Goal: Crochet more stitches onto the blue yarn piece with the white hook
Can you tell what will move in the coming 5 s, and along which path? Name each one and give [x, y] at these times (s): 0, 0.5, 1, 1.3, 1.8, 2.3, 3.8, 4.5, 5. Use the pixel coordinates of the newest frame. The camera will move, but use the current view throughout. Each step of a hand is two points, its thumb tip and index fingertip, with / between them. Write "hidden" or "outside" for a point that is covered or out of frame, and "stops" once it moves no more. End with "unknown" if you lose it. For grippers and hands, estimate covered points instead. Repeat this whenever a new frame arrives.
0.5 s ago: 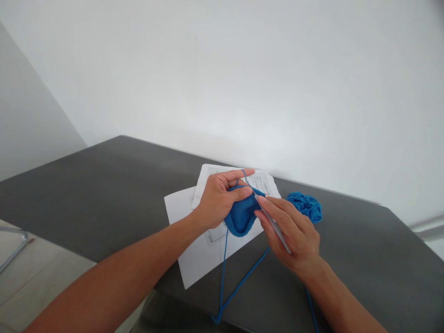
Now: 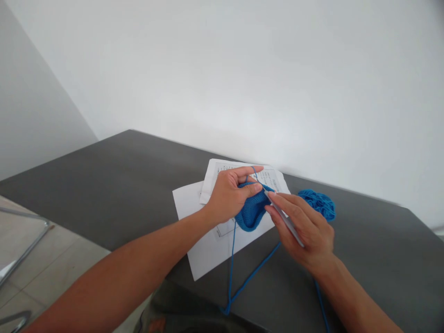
white crochet hook: [284, 217] [290, 216] [281, 204] [279, 205] [316, 220] [317, 212] [288, 231] [305, 219] [309, 221]
left hand: [267, 192]/[266, 173] [269, 191]/[266, 171] [266, 187]/[262, 168] [262, 190]/[268, 173] [266, 197]/[273, 194] [266, 197]/[273, 193] [280, 194]/[273, 178] [274, 194]/[271, 182] [267, 200]/[267, 191]
right hand: [269, 213]/[265, 199] [278, 211]/[271, 198] [289, 218]/[275, 207] [289, 220]/[278, 210] [295, 217]/[292, 209] [304, 202]/[299, 202] [272, 217]/[270, 201] [287, 216]/[285, 205] [290, 219]/[288, 208]

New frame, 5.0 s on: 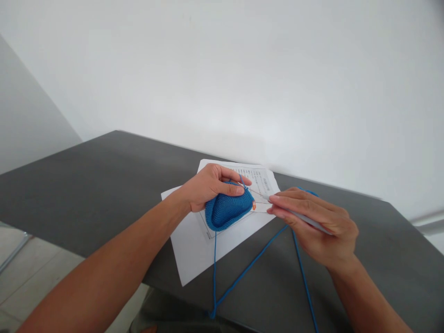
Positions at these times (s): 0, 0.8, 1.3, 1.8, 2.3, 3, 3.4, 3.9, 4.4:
blue crocheted piece: [228, 207] [223, 211] [224, 212] [240, 209] [243, 210] [242, 209] [241, 210] [239, 208] [242, 202]
white crochet hook: [290, 212] [293, 216] [299, 208] [281, 196] [287, 196] [289, 199] [296, 202] [299, 203] [293, 207]
left hand: [250, 193]/[251, 184] [244, 201]/[245, 196] [245, 206]/[247, 201] [259, 195]/[254, 188] [266, 198]/[257, 190] [264, 197]/[258, 176] [264, 199]/[257, 177] [261, 197]/[255, 176] [255, 187]/[253, 173]
right hand: [273, 212]/[268, 199] [276, 219]/[268, 207] [287, 206]/[281, 200] [282, 188]/[274, 189] [284, 188]/[278, 185] [282, 193]/[277, 187] [285, 198]/[282, 190] [283, 201]/[280, 194] [275, 202]/[271, 194]

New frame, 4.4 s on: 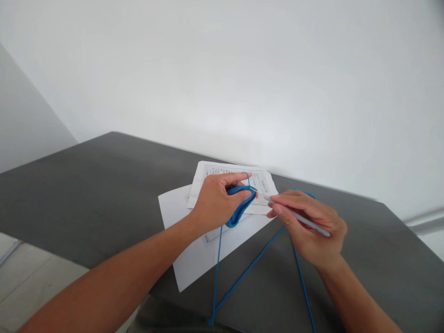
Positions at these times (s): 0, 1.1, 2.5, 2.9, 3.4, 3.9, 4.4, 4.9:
white crochet hook: [291, 213] [279, 210] [268, 221] [266, 222] [266, 222] [272, 222] [270, 216] [260, 202]
left hand: [253, 191]/[250, 176] [254, 192]/[258, 176] [256, 185]/[246, 165] [256, 184]/[248, 167] [253, 182]/[249, 166] [257, 186]/[249, 164] [251, 185]/[246, 160] [246, 183]/[243, 161]
right hand: [273, 207]/[269, 200] [263, 203]/[262, 195] [255, 212]/[251, 196] [254, 213]/[252, 192] [252, 212]/[252, 192] [257, 215]/[255, 196] [260, 210]/[254, 194] [261, 212]/[254, 199]

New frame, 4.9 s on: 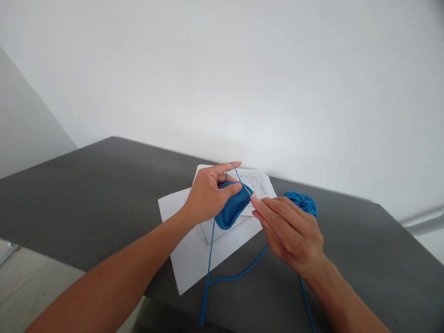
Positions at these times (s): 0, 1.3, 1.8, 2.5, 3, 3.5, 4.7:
blue crocheted piece: [233, 205] [233, 213] [239, 212] [237, 209] [233, 206] [231, 206] [221, 212]
white crochet hook: [257, 203] [295, 213] [281, 205] [262, 224] [275, 210] [283, 207] [286, 212]
left hand: [244, 186]/[241, 164] [248, 200]/[253, 178] [252, 192]/[249, 169] [258, 190]/[251, 172] [254, 187]/[249, 171] [252, 190]/[248, 176] [242, 202]/[243, 195]
right hand: [258, 213]/[251, 201] [280, 204]/[272, 201] [271, 193]/[261, 191] [250, 213]/[246, 191] [261, 211]/[259, 194] [271, 209]/[267, 195] [275, 214]/[266, 203]

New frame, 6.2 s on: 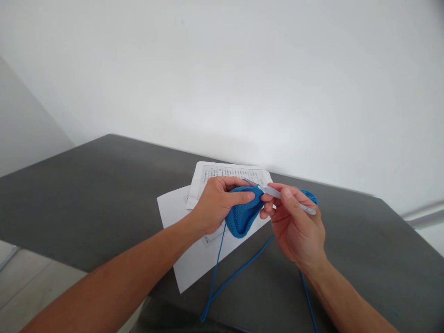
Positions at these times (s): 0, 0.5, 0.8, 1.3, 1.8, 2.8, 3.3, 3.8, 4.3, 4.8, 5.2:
blue crocheted piece: [243, 212] [243, 214] [242, 213] [240, 212] [239, 210] [239, 207] [239, 207] [240, 203] [240, 193] [242, 206] [241, 204]
white crochet hook: [281, 196] [283, 198] [286, 198] [290, 201] [295, 204] [294, 204] [295, 205] [293, 209] [287, 212] [273, 211] [275, 210]
left hand: [265, 196]/[257, 189] [263, 199]/[254, 179] [263, 198]/[255, 176] [261, 197]/[253, 175] [255, 194]/[250, 173] [251, 191]/[249, 173] [251, 192]/[249, 173] [248, 189]/[250, 173] [248, 188]/[251, 176] [252, 189]/[255, 176] [254, 188]/[250, 171]
right hand: [283, 188]/[271, 187] [281, 190]/[272, 187] [283, 192]/[273, 187] [284, 194]/[277, 189] [286, 196]/[281, 191] [283, 196]/[277, 192] [286, 196]/[279, 192] [280, 199]/[273, 195] [270, 204]/[264, 198] [260, 201]/[256, 189] [261, 201]/[255, 193]

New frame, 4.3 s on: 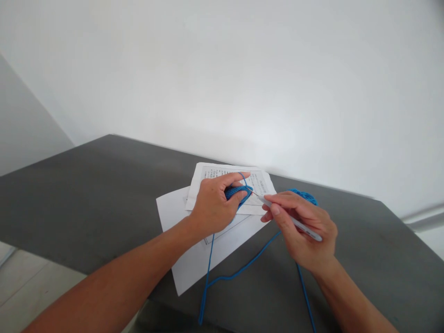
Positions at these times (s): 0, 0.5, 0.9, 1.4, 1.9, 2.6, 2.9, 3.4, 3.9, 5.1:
blue crocheted piece: [239, 195] [241, 209] [240, 207] [240, 213] [243, 210] [243, 211] [242, 212] [236, 213] [233, 206] [229, 204]
white crochet hook: [287, 216] [272, 214] [274, 214] [275, 211] [277, 207] [280, 206] [278, 209] [267, 220] [275, 216] [263, 210]
left hand: [247, 190]/[251, 178] [252, 192]/[254, 178] [253, 191]/[249, 173] [251, 191]/[250, 174] [248, 191]/[244, 169] [258, 194]/[237, 157] [253, 192]/[239, 158] [254, 187]/[240, 161] [254, 185]/[235, 155] [240, 194]/[247, 168]
right hand: [270, 207]/[263, 201] [259, 204]/[255, 192] [260, 204]/[254, 195] [262, 202]/[257, 195] [264, 196]/[261, 196] [267, 196]/[264, 196] [264, 200]/[261, 196] [256, 213]/[251, 196] [263, 213]/[256, 198] [272, 223]/[261, 218]

